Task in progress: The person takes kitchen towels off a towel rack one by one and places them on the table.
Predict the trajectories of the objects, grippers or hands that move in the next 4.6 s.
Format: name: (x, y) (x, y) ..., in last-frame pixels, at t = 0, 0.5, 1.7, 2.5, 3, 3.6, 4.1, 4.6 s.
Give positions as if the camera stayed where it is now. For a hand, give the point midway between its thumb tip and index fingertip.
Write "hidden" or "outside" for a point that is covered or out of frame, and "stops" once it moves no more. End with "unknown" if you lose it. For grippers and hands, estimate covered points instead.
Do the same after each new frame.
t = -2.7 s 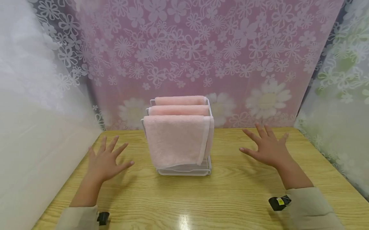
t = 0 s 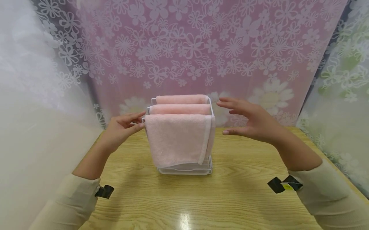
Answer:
pink kitchen towel: (180, 139) (180, 139) (180, 139) (180, 139) (183, 135) (192, 130) (200, 128) (210, 124)
right hand: (225, 119) (207, 117) (185, 123) (188, 119) (190, 114) (198, 110) (210, 108) (221, 100)

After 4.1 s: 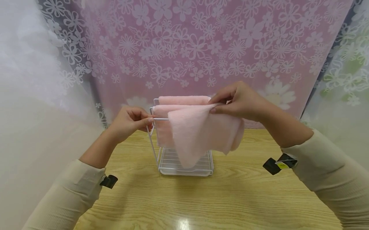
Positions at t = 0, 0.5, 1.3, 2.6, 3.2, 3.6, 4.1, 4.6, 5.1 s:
pink kitchen towel: (203, 129) (212, 125) (220, 118) (233, 109) (239, 106) (244, 104) (252, 104) (261, 118) (247, 128)
right hand: (213, 109) (224, 102) (237, 98) (252, 92) (259, 90) (266, 88) (275, 88) (275, 99) (259, 108)

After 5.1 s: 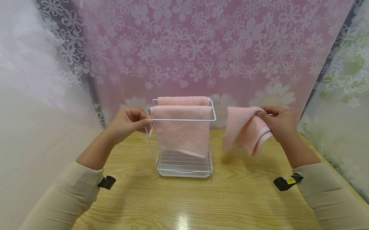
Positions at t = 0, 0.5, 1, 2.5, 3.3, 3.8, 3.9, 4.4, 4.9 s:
pink kitchen towel: (247, 129) (232, 138) (240, 144) (244, 150) (235, 153) (234, 156) stops
right hand: (259, 110) (246, 121) (261, 132) (263, 150) (257, 151) (260, 149) (260, 148) (258, 144) (254, 142)

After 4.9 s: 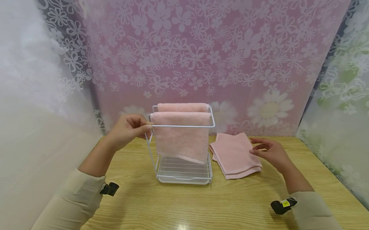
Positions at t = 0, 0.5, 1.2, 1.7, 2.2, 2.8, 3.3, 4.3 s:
right hand: (253, 145) (250, 142) (242, 141) (235, 138) (232, 133) (225, 126) (221, 121) (208, 116)

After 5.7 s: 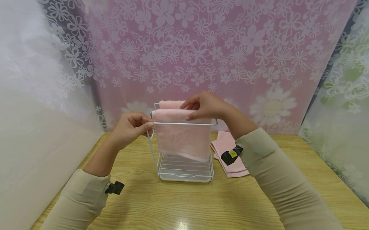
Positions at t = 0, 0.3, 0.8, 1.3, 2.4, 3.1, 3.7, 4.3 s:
pink kitchen towel: (183, 134) (183, 133) (184, 132) (186, 128) (193, 121) (196, 121) (199, 115) (207, 108)
right hand: (187, 115) (187, 115) (188, 112) (191, 106) (201, 100) (204, 102) (216, 95) (230, 88)

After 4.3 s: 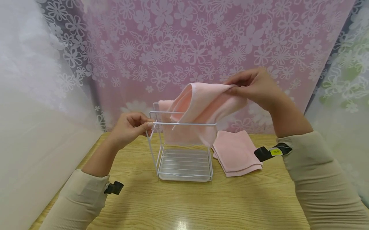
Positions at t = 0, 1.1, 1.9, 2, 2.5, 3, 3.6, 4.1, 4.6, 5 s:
pink kitchen towel: (206, 107) (223, 94) (246, 93) (253, 94) (267, 112) (269, 126) (265, 142) (269, 143) (278, 149) (285, 153)
right hand: (229, 88) (253, 79) (274, 71) (277, 73) (283, 93) (281, 109) (280, 123) (288, 130) unknown

